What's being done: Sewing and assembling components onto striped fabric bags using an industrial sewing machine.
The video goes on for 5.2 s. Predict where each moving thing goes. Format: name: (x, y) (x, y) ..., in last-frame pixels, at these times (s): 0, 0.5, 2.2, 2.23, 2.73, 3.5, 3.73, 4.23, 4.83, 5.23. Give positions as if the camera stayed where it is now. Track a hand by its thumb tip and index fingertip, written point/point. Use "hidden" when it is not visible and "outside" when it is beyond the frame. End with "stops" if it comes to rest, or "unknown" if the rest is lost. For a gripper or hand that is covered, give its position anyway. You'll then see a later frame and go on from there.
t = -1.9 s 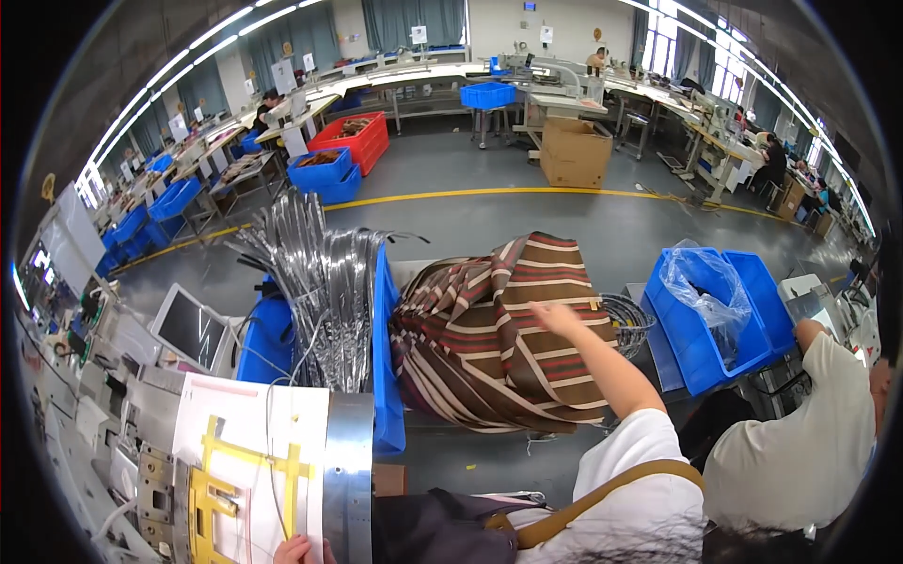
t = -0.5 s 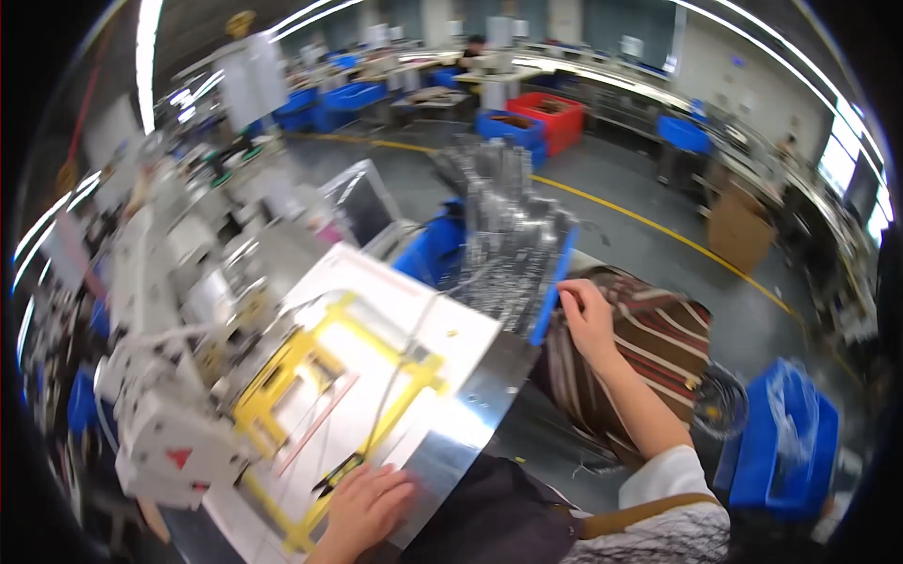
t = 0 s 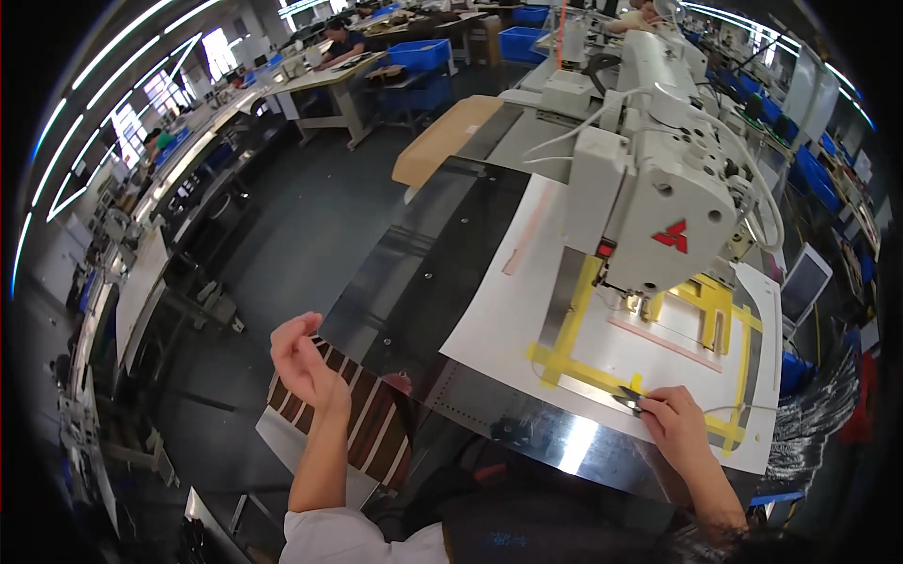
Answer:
brown striped fabric panel: (353, 416) (365, 389) (643, 396) (666, 391) (733, 442) (641, 472) (597, 467) (616, 406) (626, 372) (659, 335)
black thread snips: (631, 399) (763, 405) hidden hidden hidden (784, 430) stops
left hand: (331, 341)/(330, 334) (405, 374)/(406, 380) (305, 216)/(322, 192) (362, 228)/(380, 206) (590, 425)/(642, 326) (555, 478)/(563, 439) (542, 490)/(556, 421) (593, 297)/(577, 281) (564, 250)/(571, 229) (546, 232)/(545, 210)
right hand: (652, 415)/(651, 402) (758, 412)/(764, 398) (707, 399)/(729, 312) (740, 391)/(764, 302) (807, 423)/(813, 346) (701, 517)/(735, 440) (674, 504)/(680, 468) (706, 362)/(713, 364) (724, 296)/(736, 296) (757, 307)/(762, 314)

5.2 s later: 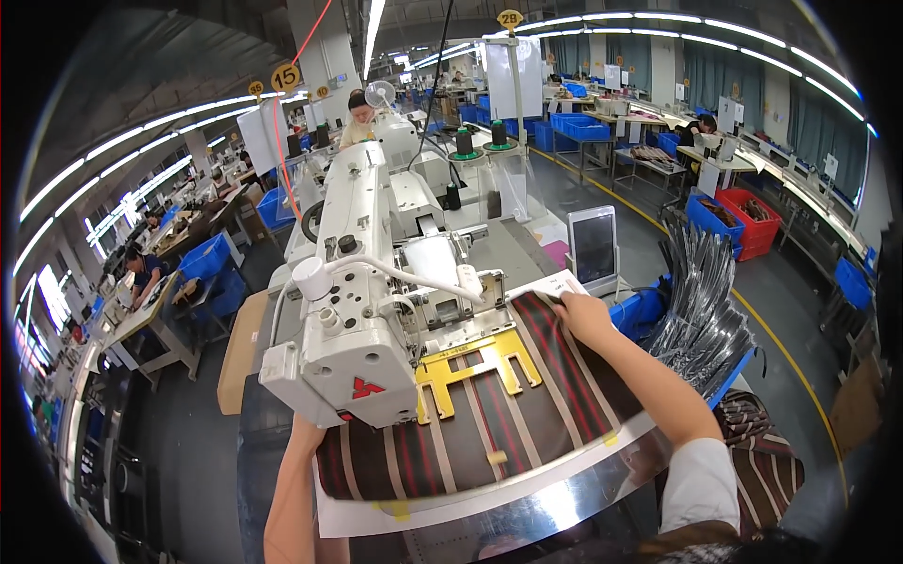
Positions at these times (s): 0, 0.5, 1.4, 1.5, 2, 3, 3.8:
brown striped fabric panel: (480, 406) (475, 388) (470, 366) stops
left hand: (337, 399)/(330, 381) (351, 392)/(341, 378) (398, 423)/(394, 412) (399, 422)/(395, 414) (398, 423)/(394, 419) (403, 427)/(396, 414) (413, 426)/(404, 408)
right hand: (555, 308)/(566, 307) (496, 433)/(481, 415) (557, 359)/(558, 328) unknown

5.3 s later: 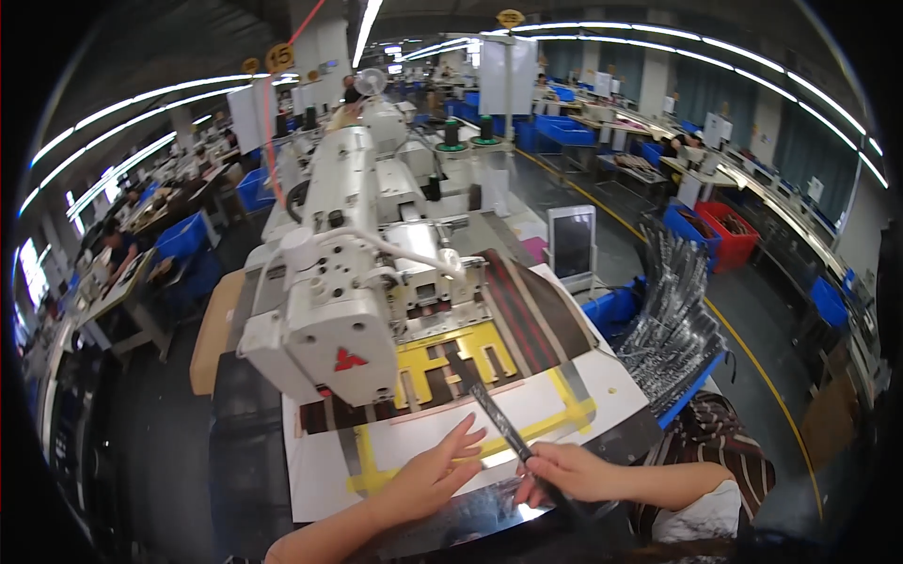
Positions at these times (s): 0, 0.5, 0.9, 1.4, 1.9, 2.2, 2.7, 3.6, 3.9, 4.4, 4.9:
black strap: (519, 444) (456, 433) (455, 433) (448, 439) (428, 467) (431, 472) (434, 480) (446, 479) (446, 480) (444, 478) (432, 477)
left hand: (467, 447)/(474, 429) (469, 434)/(483, 458) (460, 433)/(489, 454) (454, 436)/(452, 431) (423, 465)/(433, 442) (427, 447)/(428, 419) (418, 444)/(422, 417) (420, 440)/(423, 417) (420, 441)/(422, 417) (421, 444)/(421, 419) (395, 414)/(385, 398)
right hand: (530, 462)/(521, 473) (435, 345)/(429, 366) (446, 329)/(438, 354) (451, 341)/(437, 349) (417, 383)/(421, 391) (412, 389)/(422, 386) (424, 408)/(410, 388) (431, 412)/(418, 400) (426, 394)/(416, 385) (425, 390)/(411, 385) (422, 388)/(409, 385)

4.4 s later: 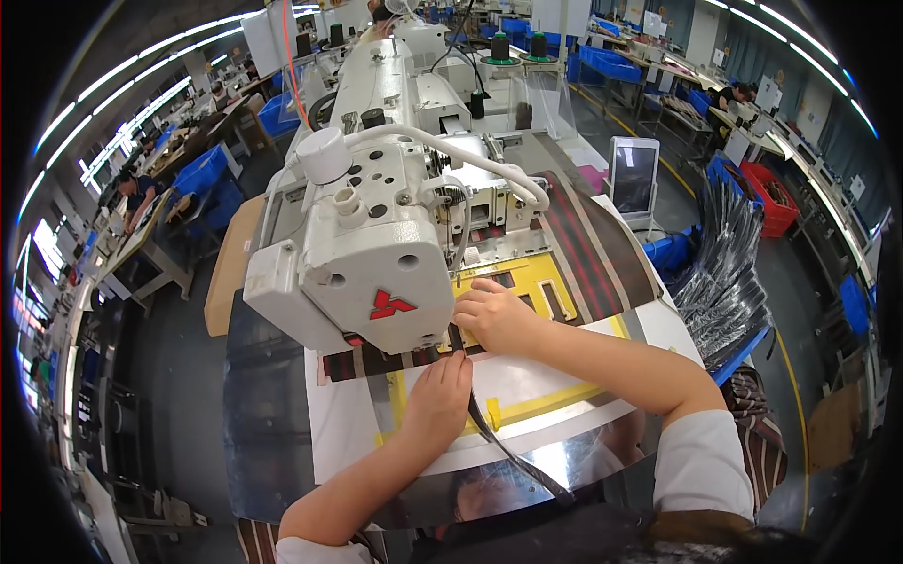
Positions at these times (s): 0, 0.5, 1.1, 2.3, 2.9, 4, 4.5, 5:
black strap: (484, 429) (471, 427) (471, 429) (467, 431) (463, 450) (464, 435) (438, 435) (439, 490)
left hand: (463, 390)/(466, 361) (435, 353)/(425, 333) (454, 383)/(450, 377) (453, 381)/(453, 373) (452, 411)/(452, 396) (445, 383)/(445, 364) (481, 468)/(481, 457) (433, 511)/(425, 479)
right hand: (470, 326)/(455, 319) (466, 322)/(452, 319) (466, 323)/(452, 319) (465, 321)/(458, 319) (463, 347)/(460, 344) (463, 314)/(456, 311) (523, 476)/(501, 441) (602, 417)/(583, 412)

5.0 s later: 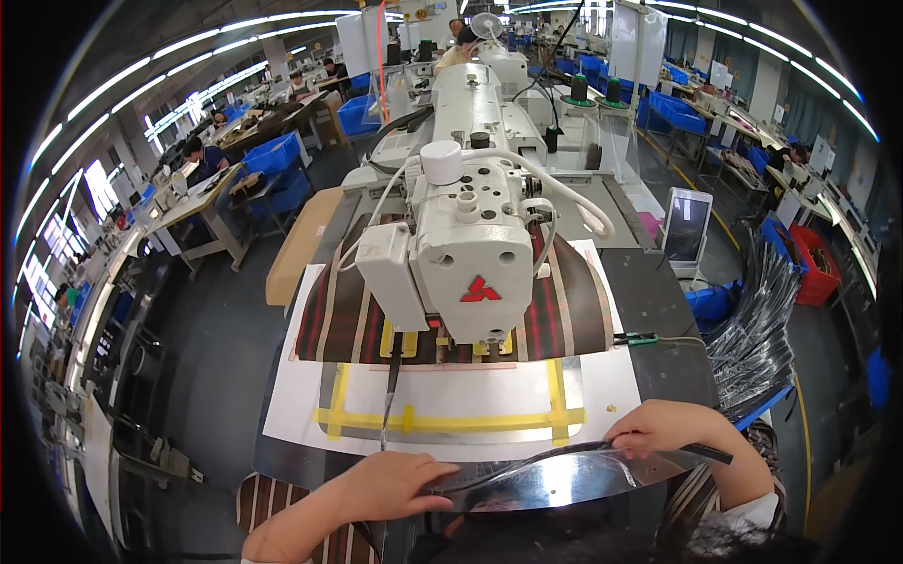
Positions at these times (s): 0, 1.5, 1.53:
black strap: (459, 486) (486, 532) (487, 531)
left hand: (452, 500)/(450, 471) (543, 433)/(548, 454) (541, 434)/(547, 454)
right hand: (622, 441)/(606, 435) (556, 318)/(558, 346) (556, 316)/(558, 344)

